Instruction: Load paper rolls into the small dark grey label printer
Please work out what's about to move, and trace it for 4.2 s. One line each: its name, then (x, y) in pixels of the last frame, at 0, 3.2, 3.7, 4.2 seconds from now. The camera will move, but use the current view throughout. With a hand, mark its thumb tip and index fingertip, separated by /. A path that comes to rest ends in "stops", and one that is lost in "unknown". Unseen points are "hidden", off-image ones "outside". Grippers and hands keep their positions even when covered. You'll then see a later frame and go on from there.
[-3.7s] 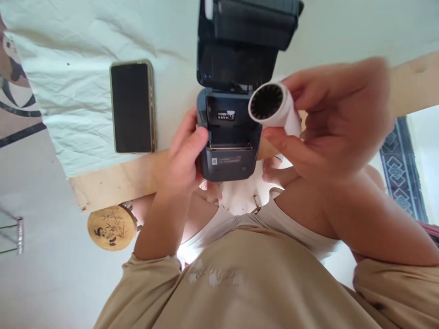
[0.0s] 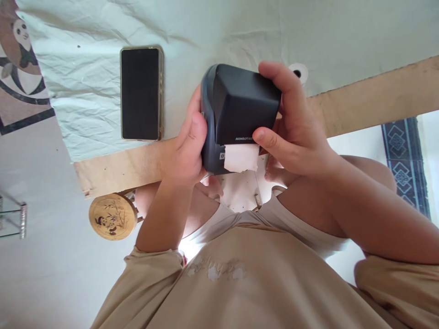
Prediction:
small dark grey label printer: (238, 117) hidden (228, 118) (225, 119)
thin white paper roll with wide black core: hidden (319, 70) (330, 63) (342, 55)
thick white paper roll with narrow core: (298, 74) hidden hidden (241, 104)
right hand: (252, 137)/(255, 72) (304, 92)/(322, 28) unknown

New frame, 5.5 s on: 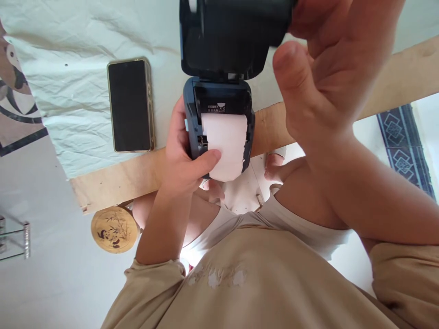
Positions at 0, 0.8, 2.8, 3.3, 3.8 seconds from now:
thick white paper roll with narrow core: (224, 131) hidden (224, 120) (253, 106) (288, 89)
left hand: (222, 152)/(203, 100) (212, 158)/(197, 94) (187, 120)/(206, 102) (197, 119)/(213, 107) (191, 121)/(210, 107)

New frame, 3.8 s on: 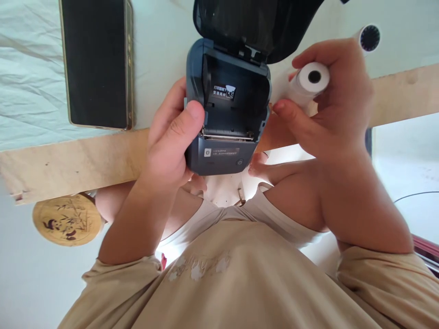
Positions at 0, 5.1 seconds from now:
thin white paper roll with wide black core: (364, 41) (242, 91)
left hand: (195, 97)/(217, 85) (204, 103)/(225, 97)
right hand: (277, 109)/(288, 73) (241, 110)/(242, 102)

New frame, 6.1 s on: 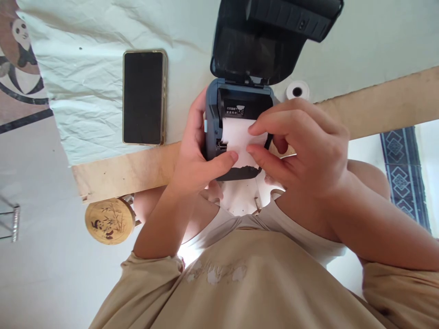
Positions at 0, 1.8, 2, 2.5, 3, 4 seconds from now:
left hand: (237, 162)/(221, 93) (227, 157)/(228, 107) (232, 151)/(229, 110) (232, 146)/(229, 112) (232, 141)/(230, 110) (212, 147)/(216, 106)

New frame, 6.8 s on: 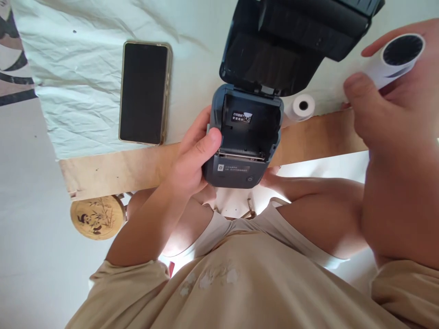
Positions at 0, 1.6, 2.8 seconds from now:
thin white paper roll with wide black core: (390, 62) (379, 69) (379, 69)
thick white paper roll with narrow core: (300, 109) (290, 129) (245, 138)
left hand: (212, 124)/(239, 110) (223, 123)/(238, 112) (238, 156)/(228, 97)
right hand: (356, 82)/(363, 49) (298, 121)/(291, 104) (243, 184)/(246, 175)

